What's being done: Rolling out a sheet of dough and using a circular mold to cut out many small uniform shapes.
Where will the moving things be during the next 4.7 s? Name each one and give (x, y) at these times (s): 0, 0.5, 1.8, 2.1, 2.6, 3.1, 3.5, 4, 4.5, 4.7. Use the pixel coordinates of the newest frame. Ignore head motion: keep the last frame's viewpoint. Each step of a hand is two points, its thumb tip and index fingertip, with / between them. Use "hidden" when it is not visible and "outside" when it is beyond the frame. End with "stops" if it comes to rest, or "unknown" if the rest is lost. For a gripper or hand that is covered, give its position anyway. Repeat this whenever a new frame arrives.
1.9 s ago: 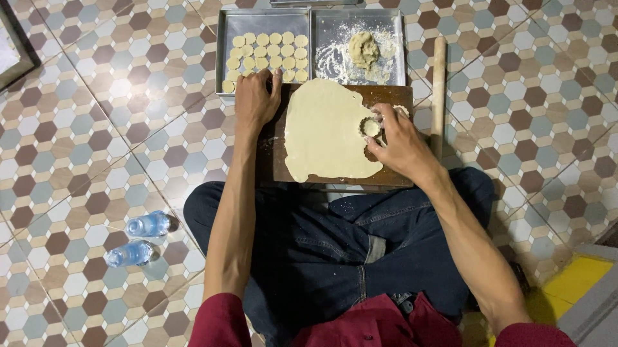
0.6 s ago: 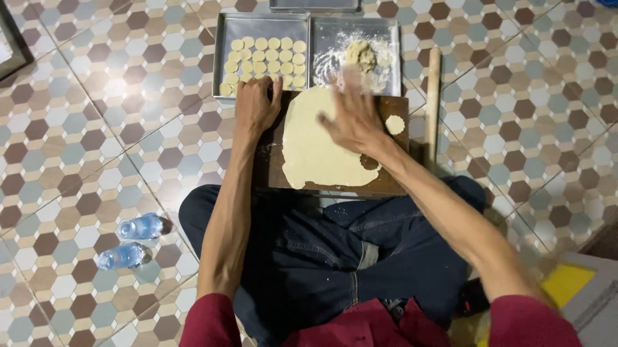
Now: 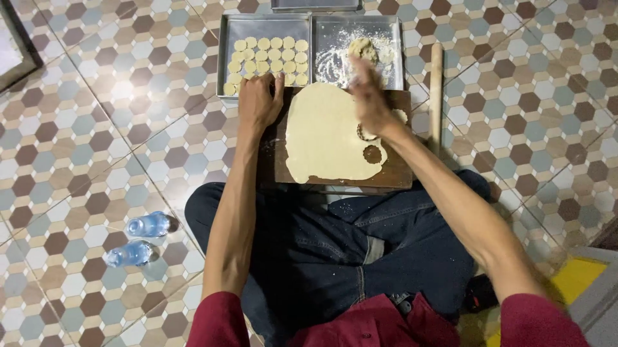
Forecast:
fluted round metal cutter: (366, 131) (370, 131) (414, 89) (361, 116) (350, 114) (352, 111) hidden hidden hidden (350, 114)
scalloped dough disc: hidden (370, 131) (398, 120) stops
right hand: (356, 82)/(349, 55) (361, 143)/(367, 119) (402, 90)/(408, 86) (359, 121)/(364, 102) (348, 122)/(350, 102) (343, 115)/(351, 96) (317, 78)/(320, 65) (310, 87)/(331, 54) (335, 70)/(329, 44) (356, 64)/(353, 51)

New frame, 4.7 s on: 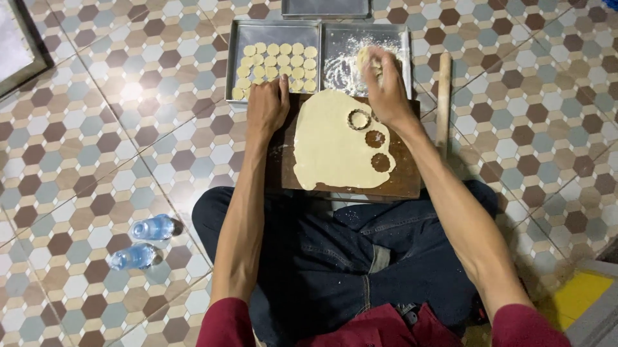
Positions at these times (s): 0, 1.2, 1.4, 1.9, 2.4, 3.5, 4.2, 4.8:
fluted round metal cutter: (359, 120) (345, 103) (343, 106) hidden hidden (343, 104) (328, 103) (323, 106)
left hand: (285, 77)/(281, 102) (286, 76)/(284, 99) (288, 77)/(284, 100) (283, 77)/(279, 106) (283, 80)/(282, 103) (283, 77)/(283, 104) (282, 75)/(286, 103) (273, 73)/(284, 90)
right hand: (366, 70)/(362, 57) (346, 115)/(346, 89) (346, 116)/(345, 92) (306, 86)/(312, 59) (299, 98)/(304, 57) (340, 111)/(340, 95) (329, 114)/(326, 88) (315, 60)/(316, 69)

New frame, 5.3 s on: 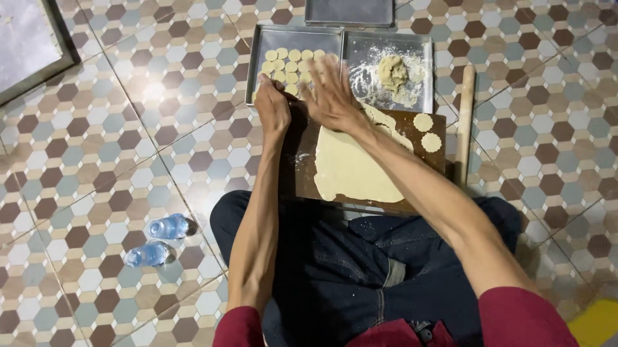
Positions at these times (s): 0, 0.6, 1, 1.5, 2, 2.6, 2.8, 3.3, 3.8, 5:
fluted round metal cutter: (339, 113) (339, 113) (339, 113) (341, 114) (334, 133) (350, 131) (355, 134) (356, 134) hidden (348, 137)
right hand: (303, 84)/(315, 57) (297, 87)/(304, 51) (336, 78)/(336, 72) (339, 120)/(342, 113) (335, 143)/(333, 120) (347, 141)/(350, 116) (353, 145)/(355, 120) (349, 143)/(355, 116) (300, 130)/(302, 90) (342, 122)/(351, 111)

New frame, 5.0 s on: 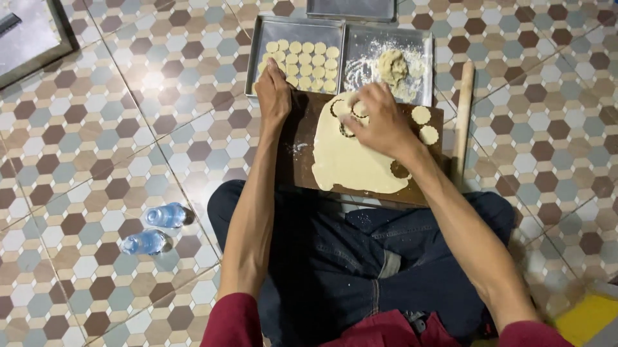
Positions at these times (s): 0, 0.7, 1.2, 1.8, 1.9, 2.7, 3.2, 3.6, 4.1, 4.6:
fluted round metal cutter: (349, 128) (356, 125) (372, 140) (368, 141) (368, 141) (368, 141) (368, 141) (368, 141) (368, 140) (384, 157)
right hand: (343, 113)/(352, 102) (355, 131)/(357, 121) (370, 152)/(377, 125) (367, 106)/(370, 91) (341, 109)/(349, 84) (332, 114)/(352, 82) (333, 109)/(350, 75) (362, 142)/(371, 126) (365, 149)/(369, 138) (382, 166)/(393, 144)

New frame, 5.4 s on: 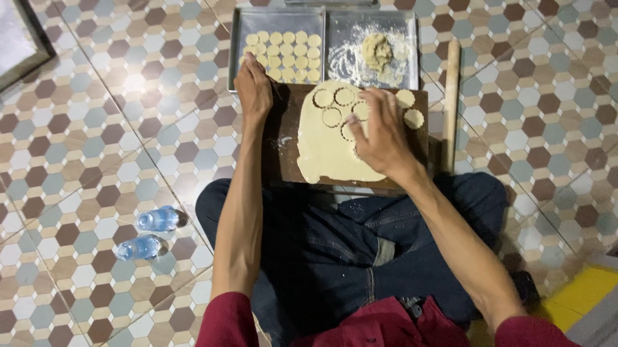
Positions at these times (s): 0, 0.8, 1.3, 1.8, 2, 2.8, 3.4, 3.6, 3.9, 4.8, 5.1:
fluted round metal cutter: hidden hidden hidden (368, 148) (370, 147) (361, 166) (374, 169) stops
right hand: (347, 121)/(356, 99) (331, 128)/(349, 88) (351, 116)/(353, 83) (362, 156)/(370, 149) (369, 154)/(371, 145) (359, 179)/(366, 154) (371, 183)/(382, 155) (365, 185)/(380, 150) (331, 158)/(335, 116) (348, 141)/(341, 101) (379, 152)/(382, 141)

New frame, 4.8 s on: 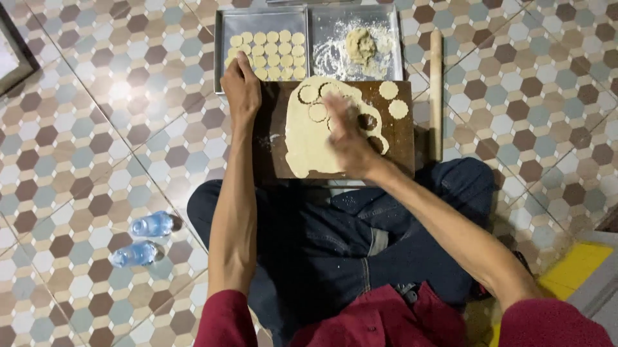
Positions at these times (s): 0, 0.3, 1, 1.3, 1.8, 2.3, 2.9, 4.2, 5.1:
fluted round metal cutter: (359, 160) (358, 160) (365, 159) (377, 144) (338, 156) hidden hidden (334, 161) (331, 140)
right hand: (334, 132)/(325, 93) (365, 141)/(367, 130) (368, 170)/(365, 155) (377, 156)/(375, 141) (342, 167)/(343, 141) (303, 145)/(307, 105) (289, 160)/(290, 109) (333, 170)/(335, 159) (332, 149)/(334, 138)

